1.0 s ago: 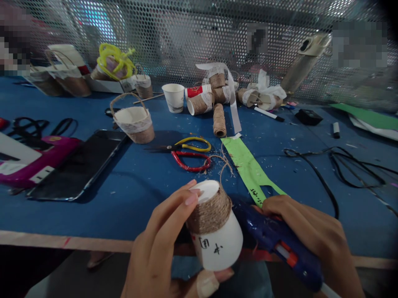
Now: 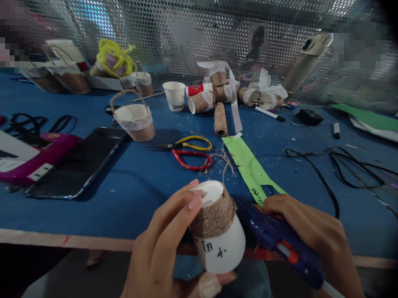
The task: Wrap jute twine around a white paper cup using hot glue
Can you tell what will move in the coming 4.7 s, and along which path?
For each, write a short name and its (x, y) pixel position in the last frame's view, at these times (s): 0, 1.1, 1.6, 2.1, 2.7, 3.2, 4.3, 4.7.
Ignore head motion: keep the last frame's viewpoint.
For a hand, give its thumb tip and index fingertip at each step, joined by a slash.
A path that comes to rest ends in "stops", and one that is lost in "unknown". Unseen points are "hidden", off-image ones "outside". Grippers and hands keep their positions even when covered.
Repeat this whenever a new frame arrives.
white paper cup half wrapped in twine: (217, 228) (217, 227) (217, 226) (216, 225) (216, 225) (217, 227) (220, 236) (221, 237)
left hand: (222, 263)/(198, 202) (224, 261)/(202, 200) (236, 244)/(205, 183) (221, 258)/(198, 197) (221, 254)/(198, 194) (224, 263)/(201, 200) (231, 279)/(194, 205) (231, 276)/(205, 205)

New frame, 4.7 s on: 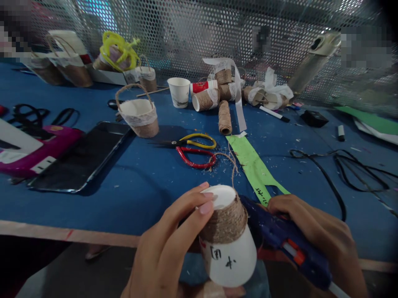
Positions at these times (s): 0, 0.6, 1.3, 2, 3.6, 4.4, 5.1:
left hand: (237, 275)/(213, 202) (236, 277)/(210, 204) (235, 279)/(211, 205) (236, 277)/(213, 204) (232, 287)/(204, 215) (232, 282)/(207, 211) (229, 274)/(203, 208)
right hand: (272, 219)/(269, 219) (271, 215)/(269, 220) (271, 217)/(269, 219) (276, 215)/(273, 219) (273, 222)/(269, 210) (271, 217)/(268, 218) (273, 216)/(269, 218)

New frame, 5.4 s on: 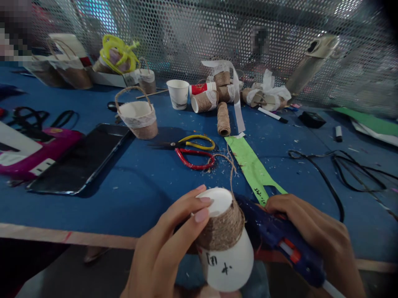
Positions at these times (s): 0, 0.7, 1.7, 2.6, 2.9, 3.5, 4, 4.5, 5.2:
white paper cup half wrapped in twine: (224, 239) (224, 240) (223, 238) (222, 236) (221, 235) (220, 233) stops
blue hot glue gun: (283, 238) (283, 239) (282, 238) (279, 237) (277, 237) stops
left hand: (230, 278)/(202, 209) (228, 281)/(202, 213) (231, 281)/(204, 207) (232, 282)/(200, 203) (227, 278)/(206, 217) (223, 266)/(210, 210) (220, 267)/(210, 209) (222, 266)/(209, 207) (220, 266)/(199, 198)
right hand: (272, 215)/(267, 219) (269, 214)/(266, 218) (271, 216)/(265, 218) (272, 216)/(264, 219) (269, 219)/(266, 221) (268, 223)/(264, 218) (268, 222)/(265, 217) (270, 223)/(266, 218) (267, 218)/(268, 221)

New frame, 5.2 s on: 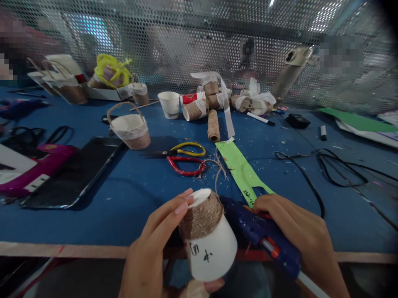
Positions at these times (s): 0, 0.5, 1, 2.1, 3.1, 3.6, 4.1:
left hand: (211, 270)/(186, 203) (210, 269)/(187, 207) (212, 267)/(189, 209) (219, 276)/(190, 212) (218, 282)/(192, 219) unknown
right hand: (255, 219)/(256, 222) (257, 227)/(256, 226) (254, 223)/(256, 222) (258, 218)/(254, 221) (259, 221)/(255, 216) (258, 216)/(255, 218) (256, 217)/(257, 223)

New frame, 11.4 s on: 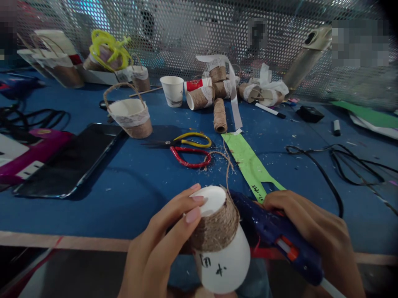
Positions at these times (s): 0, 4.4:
left hand: (225, 276)/(198, 212) (229, 284)/(203, 211)

